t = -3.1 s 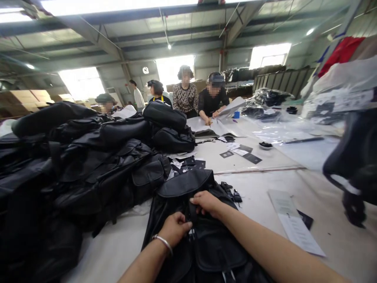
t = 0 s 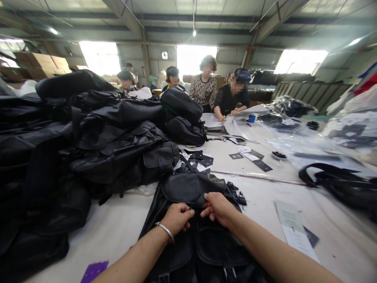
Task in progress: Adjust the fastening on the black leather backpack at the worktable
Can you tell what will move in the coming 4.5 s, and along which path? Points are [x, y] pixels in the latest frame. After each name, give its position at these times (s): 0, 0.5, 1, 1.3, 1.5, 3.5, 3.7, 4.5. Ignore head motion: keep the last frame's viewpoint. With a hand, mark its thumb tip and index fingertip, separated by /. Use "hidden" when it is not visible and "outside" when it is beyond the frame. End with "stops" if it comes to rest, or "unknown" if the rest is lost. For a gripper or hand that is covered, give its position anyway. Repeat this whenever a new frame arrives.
left hand: [197, 211]/[191, 216] [193, 211]/[191, 216] [191, 220]/[193, 213] [190, 226]/[195, 212] [190, 227]/[196, 213] [195, 211]/[189, 213] [195, 205]/[187, 216] [194, 207]/[188, 213]
right hand: [203, 194]/[203, 200] [200, 201]/[202, 208] [202, 213]/[205, 224] [196, 217]/[201, 223] [197, 206]/[199, 212] [197, 214]/[198, 219] [197, 214]/[198, 219] [199, 223]/[196, 220]

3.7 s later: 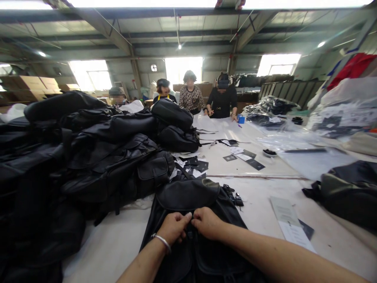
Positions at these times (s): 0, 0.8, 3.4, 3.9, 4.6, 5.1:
black leather backpack: [194, 235] [195, 237] [194, 236] [194, 232] [200, 214] [198, 210]
left hand: [192, 213]/[186, 225] [191, 215]/[186, 222] [195, 224]/[189, 224] [189, 220]/[188, 225] [174, 201]/[177, 192] [172, 202]/[176, 192]
right hand: [195, 222]/[196, 227] [198, 231]/[195, 229] [204, 218]/[203, 225] [204, 204]/[203, 209] [219, 199]/[207, 184] [214, 189]/[209, 183]

